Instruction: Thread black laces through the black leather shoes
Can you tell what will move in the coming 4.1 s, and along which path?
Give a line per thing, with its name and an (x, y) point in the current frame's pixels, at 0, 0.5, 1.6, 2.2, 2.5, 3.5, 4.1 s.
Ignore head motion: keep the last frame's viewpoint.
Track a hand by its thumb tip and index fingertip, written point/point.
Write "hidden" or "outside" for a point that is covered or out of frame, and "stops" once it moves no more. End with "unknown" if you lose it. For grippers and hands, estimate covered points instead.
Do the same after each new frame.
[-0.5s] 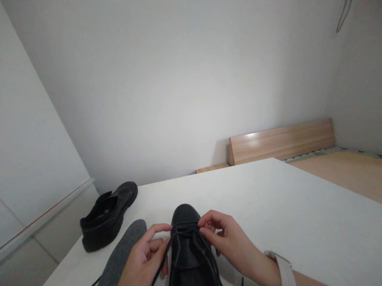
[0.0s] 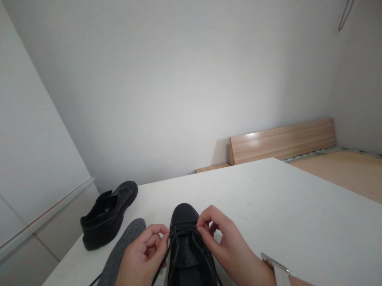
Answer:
left hand: (171, 232)/(169, 235) (168, 235)/(168, 235) (157, 225)/(160, 228) (152, 234)/(150, 232) (146, 236)/(144, 231) (172, 231)/(176, 229) (160, 234)/(163, 241)
right hand: (200, 226)/(199, 231) (205, 225)/(202, 226) (205, 209)/(203, 213) (227, 193)/(223, 192) (212, 225)/(203, 226) (198, 221)/(194, 225) (204, 227)/(201, 229)

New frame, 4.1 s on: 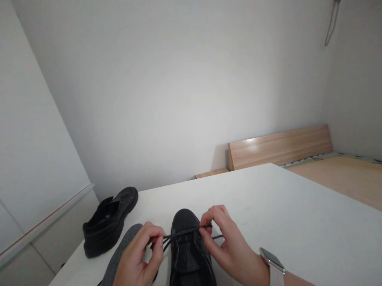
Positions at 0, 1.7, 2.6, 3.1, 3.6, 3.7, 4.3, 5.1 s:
black leather shoe: (190, 252) (190, 252) (186, 285) (178, 276) (178, 276) (178, 276) (178, 276) (185, 252)
black shoelace: (184, 232) hidden outside outside outside outside outside outside
gray felt insole: hidden hidden hidden hidden hidden hidden (171, 245) outside
left hand: (163, 237)/(165, 245) (99, 225)/(108, 218) (118, 263)/(133, 244) outside/(148, 250) (131, 271)/(131, 259) (129, 264)/(132, 252) (104, 237)/(113, 245) (110, 243)/(118, 242)
right hand: (205, 230)/(203, 232) (202, 190)/(203, 196) (177, 275)/outside outside unknown

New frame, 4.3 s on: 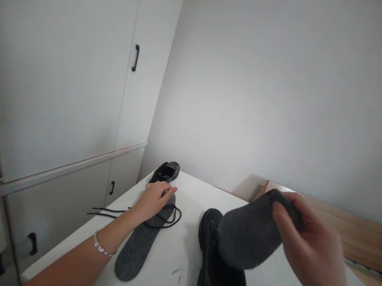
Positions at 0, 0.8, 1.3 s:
black leather shoe: (215, 251) (211, 240) (209, 235)
gray felt insole: (255, 230) (138, 243) (136, 251)
left hand: (176, 189)/(173, 196) (175, 194)/(176, 197) (174, 219)/(177, 211)

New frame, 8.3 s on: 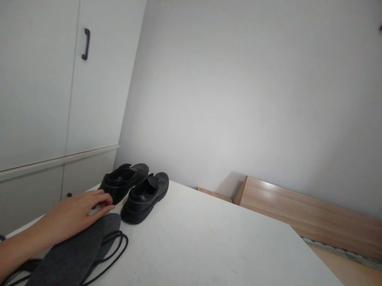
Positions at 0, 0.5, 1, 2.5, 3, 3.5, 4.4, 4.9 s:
black leather shoe: (145, 198) (145, 198) (145, 198) (182, 249) (190, 269) (185, 266) (182, 270) (181, 269)
gray felt insole: (75, 254) (75, 254) (75, 254) (224, 221) (224, 225) (237, 238) outside hidden
left hand: (113, 206)/(112, 209) (111, 214)/(105, 218) (104, 207)/(96, 209) outside (192, 269)/(192, 256) (189, 211)/(188, 216) (168, 263)/(190, 222) (170, 263)/(189, 224)

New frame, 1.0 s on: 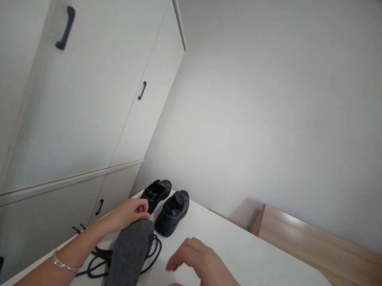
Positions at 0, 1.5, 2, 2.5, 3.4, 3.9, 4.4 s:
black leather shoe: (173, 213) (209, 267) outside outside outside outside outside
gray felt insole: (130, 253) (246, 248) (247, 251) (262, 261) outside hidden hidden
left hand: (151, 216)/(145, 217) outside (221, 285)/(221, 273) (214, 231)/(213, 236) (202, 273)/(214, 242) stops

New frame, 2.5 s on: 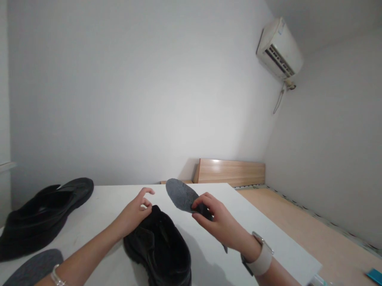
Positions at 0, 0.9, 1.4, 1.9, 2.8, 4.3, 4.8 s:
black leather shoe: (160, 249) (156, 253) (154, 253) (156, 255) (156, 254) (155, 256) (150, 261)
black shoelace: (72, 284) (72, 284) (72, 284) (72, 284) (72, 284) (72, 284) outside
gray felt insole: (194, 204) (171, 252) hidden hidden hidden hidden hidden
left hand: (154, 204)/(155, 209) (143, 252)/(157, 213) (145, 251)/(157, 215) (144, 253)/(157, 214) (146, 243)/(157, 213) (151, 235)/(159, 212) (40, 283)/(35, 285)
right hand: (195, 215)/(193, 213) (184, 262)/(189, 260) (154, 247)/(155, 248) (139, 240)/(130, 229) (165, 267)/(147, 258) unknown

